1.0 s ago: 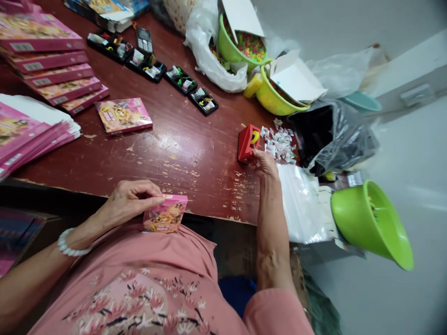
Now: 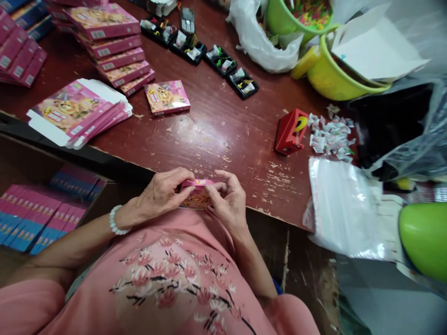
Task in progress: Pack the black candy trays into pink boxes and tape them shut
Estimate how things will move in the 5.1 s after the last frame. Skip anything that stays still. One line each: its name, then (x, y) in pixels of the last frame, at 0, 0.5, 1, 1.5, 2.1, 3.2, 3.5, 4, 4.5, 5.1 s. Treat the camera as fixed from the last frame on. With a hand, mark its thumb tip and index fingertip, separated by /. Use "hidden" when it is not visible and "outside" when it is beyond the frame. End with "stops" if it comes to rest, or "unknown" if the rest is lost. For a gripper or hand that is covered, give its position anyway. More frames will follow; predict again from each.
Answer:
pink printed candy box: (197, 194) (202, 193) (182, 141) (185, 141) (193, 150) (187, 141) (187, 140) (192, 146) (204, 155) (193, 186)
black candy tray: (243, 83) (243, 83) (244, 78) (238, 98) (238, 122) (211, 145) (214, 142) (214, 146) hidden hidden
left hand: (192, 186)/(195, 184) (191, 186)/(202, 184) (153, 151)/(167, 150) (192, 160)/(178, 122) (186, 164)/(196, 135) (177, 156)/(190, 122) (178, 156)/(190, 124) (182, 161)/(200, 129) (196, 168)/(218, 139) (187, 186)/(175, 157)
right hand: (206, 184)/(213, 171) (204, 191)/(210, 179) (235, 92)/(256, 69) (231, 114)/(248, 86) (207, 144)/(230, 103) (204, 163)/(210, 118) (212, 153)/(224, 125) (210, 150)/(215, 146) (209, 151)/(204, 154) (203, 183)/(218, 171)

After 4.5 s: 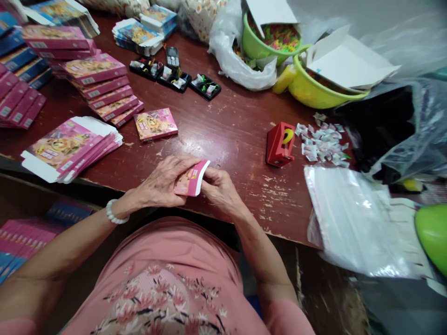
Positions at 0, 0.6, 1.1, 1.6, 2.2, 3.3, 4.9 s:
pink printed candy box: (189, 179) (181, 211) (173, 216) (172, 219) (175, 218) (176, 219) (183, 173)
left hand: (183, 191)/(202, 161) (174, 211)/(161, 183) (162, 203)/(158, 200) (166, 204)/(163, 206) (173, 204)/(172, 195) (174, 199)/(171, 206) (173, 169)/(174, 162)
right hand: (191, 176)/(188, 179) (191, 207)/(206, 192) (190, 210)/(193, 194) (192, 204)/(195, 196) (191, 205)/(193, 201) (195, 205)/(191, 203) (280, 161)/(282, 168)

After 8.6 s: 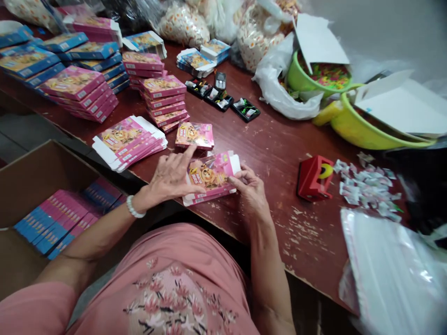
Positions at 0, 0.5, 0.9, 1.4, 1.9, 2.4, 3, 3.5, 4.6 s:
pink printed candy box: (208, 173) (198, 195) (195, 199) (195, 191) (203, 179) (222, 188) (213, 176) (218, 187) (208, 233)
left hand: (206, 193)/(195, 146) (187, 212)/(206, 210) (202, 217)/(209, 202) (203, 206)/(212, 192) (212, 192)/(203, 187) (212, 195)/(214, 176) (214, 176)/(210, 171) (217, 187)/(208, 179) (204, 207)/(202, 207)
right hand: (227, 176)/(232, 179) (217, 187)/(222, 187) (203, 206)/(208, 198) (205, 199)/(213, 200) (212, 185)/(221, 179) (212, 197)/(209, 191) (226, 182)/(234, 165) (228, 183)/(224, 180) (228, 215)/(225, 217)

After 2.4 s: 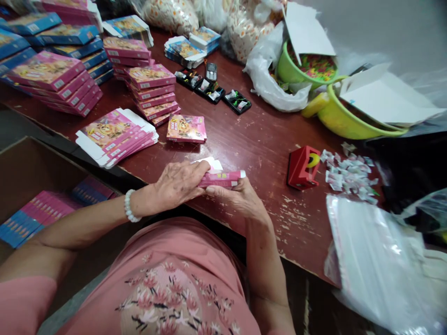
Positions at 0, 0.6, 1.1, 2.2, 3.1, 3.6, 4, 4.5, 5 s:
pink printed candy box: (217, 178) (205, 167) (210, 177) (203, 223) (205, 227) (203, 233) (208, 231) (205, 229) (212, 227)
left hand: (207, 186)/(209, 168) (208, 167)/(204, 163) (212, 178)/(203, 171) (200, 199)/(198, 199) (211, 200)/(207, 203) (202, 214)/(204, 212) (207, 209)/(202, 209) (204, 207)/(198, 209) (208, 210)/(202, 214)
right hand: (208, 188)/(204, 182) (221, 173)/(228, 156) (223, 173)/(219, 171) (224, 206)/(221, 208) (225, 208)/(224, 211) (218, 218)/(216, 212) unknown

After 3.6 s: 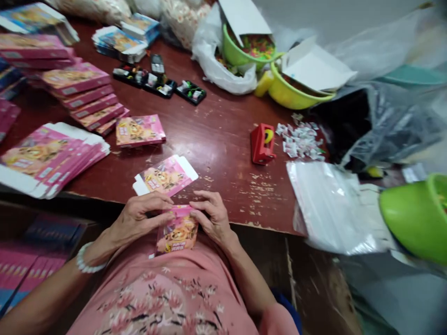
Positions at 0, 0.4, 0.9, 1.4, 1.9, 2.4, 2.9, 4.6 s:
pink printed candy box: (177, 231) (181, 228) (179, 226) (182, 223) (181, 232) (174, 217) (159, 174) (177, 179)
left hand: (172, 214)/(174, 211) (176, 207)/(170, 209) (174, 205)/(168, 209) (175, 208)/(169, 214) (173, 226)/(190, 217) (159, 212)/(168, 208) (128, 184)/(145, 174) (175, 189)/(171, 159)

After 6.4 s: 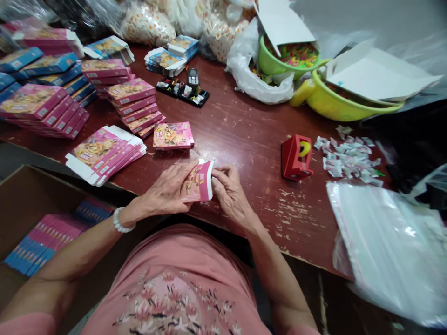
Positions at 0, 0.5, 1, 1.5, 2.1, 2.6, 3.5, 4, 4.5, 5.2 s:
pink printed candy box: (196, 182) (190, 225) (190, 234) (189, 229) (187, 232) (187, 233) (191, 233) (189, 235) (189, 190) (191, 186)
black candy tray with green pieces: (205, 186) (191, 205) (193, 217) (191, 212) (187, 214) hidden hidden hidden hidden hidden
left hand: (192, 200)/(202, 163) (192, 230)/(191, 205) (180, 238)/(178, 207) (180, 231)/(179, 204) (181, 217)/(175, 203) (183, 215)/(182, 213) (187, 224)/(185, 219) (191, 226)/(199, 221) (180, 189)/(184, 182) (181, 187)/(186, 183)
right hand: (208, 181)/(202, 172) (202, 215)/(215, 192) (194, 226)/(197, 208) unknown

